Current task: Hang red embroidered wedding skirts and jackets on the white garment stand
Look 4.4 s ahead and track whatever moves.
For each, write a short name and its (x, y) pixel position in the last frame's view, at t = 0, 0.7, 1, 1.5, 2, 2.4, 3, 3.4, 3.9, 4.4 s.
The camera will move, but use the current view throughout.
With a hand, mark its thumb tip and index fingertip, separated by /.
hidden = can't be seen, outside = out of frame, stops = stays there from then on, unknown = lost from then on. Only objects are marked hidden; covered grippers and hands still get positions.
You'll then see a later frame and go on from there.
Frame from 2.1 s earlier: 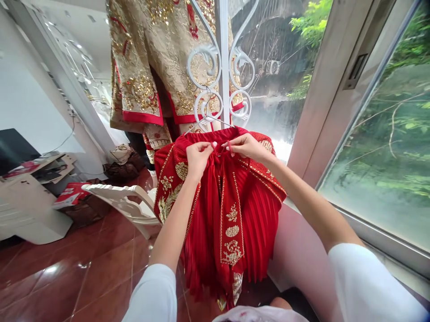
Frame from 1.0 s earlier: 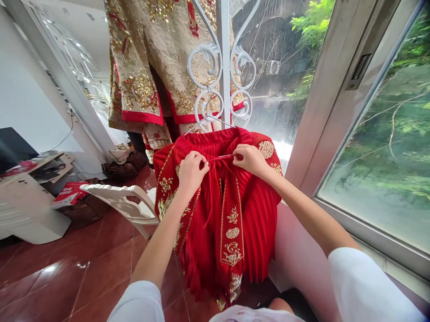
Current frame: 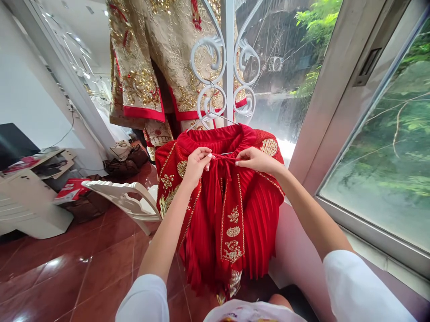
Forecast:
red pleated embroidered skirt: (221, 206) (221, 202) (221, 195) (222, 194) (221, 192) (222, 192) (221, 194) (221, 197) (221, 204) (225, 203)
left hand: (213, 155)/(211, 152) (208, 164)/(201, 165) (219, 191)/(216, 185) (222, 204)/(220, 197) (229, 203)/(230, 202) (230, 210)/(230, 214) (230, 216)/(230, 211) (228, 219)/(230, 220) (190, 194)/(192, 190) (155, 165)/(158, 172)
right hand: (235, 164)/(239, 166) (247, 156)/(250, 159) (231, 185)/(233, 178) (245, 194)/(237, 194) (233, 201)/(235, 201) (231, 205)/(232, 210) (227, 205)/(231, 207) (225, 174)/(228, 174) (267, 127)/(268, 128) (275, 131)/(275, 143)

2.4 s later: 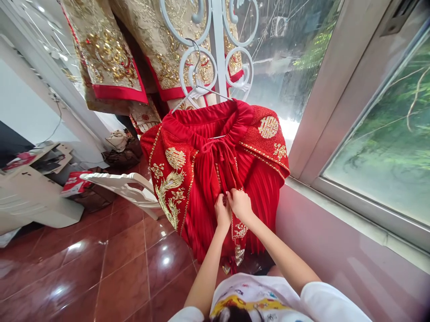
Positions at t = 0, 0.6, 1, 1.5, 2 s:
red pleated embroidered skirt: (219, 179) (218, 181) (217, 184) (217, 192) (221, 191)
left hand: (228, 196)/(229, 200) (228, 202)/(228, 197) (227, 205)/(229, 206) (182, 183)/(185, 179) (140, 154)/(146, 162)
right hand: (229, 192)/(230, 197) (224, 192)/(228, 194) (220, 160)/(222, 160) (266, 99)/(268, 101) (277, 105)/(276, 120)

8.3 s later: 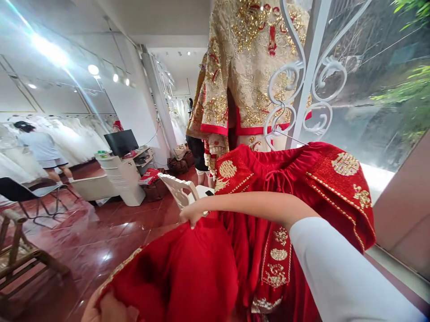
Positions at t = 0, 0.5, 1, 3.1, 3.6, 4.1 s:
red jacket with gold embroidery: (178, 273) (198, 179) (236, 205) (220, 204) (227, 204) (229, 199)
right hand: (192, 224)/(190, 223) (226, 124)/(223, 125) (242, 142)/(243, 140) unknown

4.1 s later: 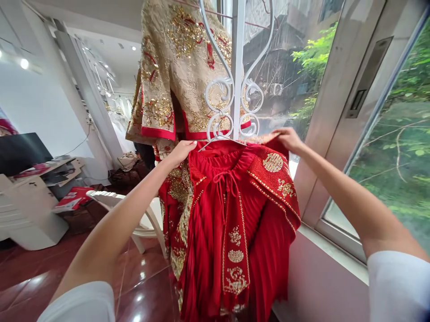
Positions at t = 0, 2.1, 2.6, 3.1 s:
red jacket with gold embroidery: (177, 206) (207, 191) (211, 199) (216, 205)
right hand: (273, 134)/(269, 138) (274, 214)/(273, 213) (247, 246)/(244, 248) (283, 237)/(280, 245)

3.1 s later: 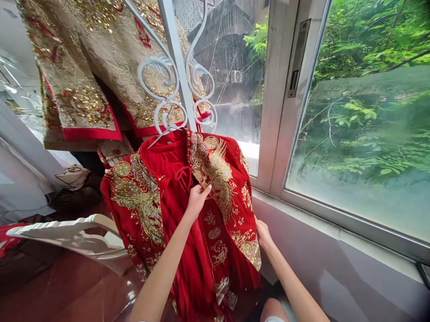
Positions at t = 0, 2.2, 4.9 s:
red jacket with gold embroidery: (185, 204) (191, 210) (200, 206)
left hand: (207, 182)/(209, 186) (127, 168)/(122, 157) (176, 287)/(180, 288)
right hand: (254, 216)/(253, 223) (210, 145)/(212, 128) (234, 240)/(236, 238)

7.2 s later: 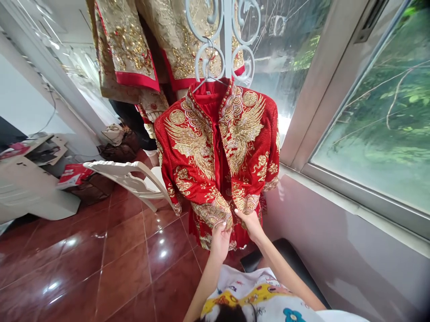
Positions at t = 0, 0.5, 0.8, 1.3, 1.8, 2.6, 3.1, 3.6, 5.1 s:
left hand: (226, 222)/(224, 220) (228, 226)/(229, 222) (230, 217)/(229, 215) (237, 225)/(237, 225) (237, 216)/(233, 222) (240, 214)/(240, 214) (231, 215)/(233, 216) (236, 213)/(237, 212) (235, 215)/(230, 208)
right hand: (236, 210)/(237, 202) (233, 221)/(236, 209) (233, 225)/(235, 213) (239, 216)/(240, 208) (239, 219)/(241, 211) (241, 218)/(244, 211) (244, 215)/(245, 216) (243, 218)/(247, 213) (242, 216)/(243, 212)

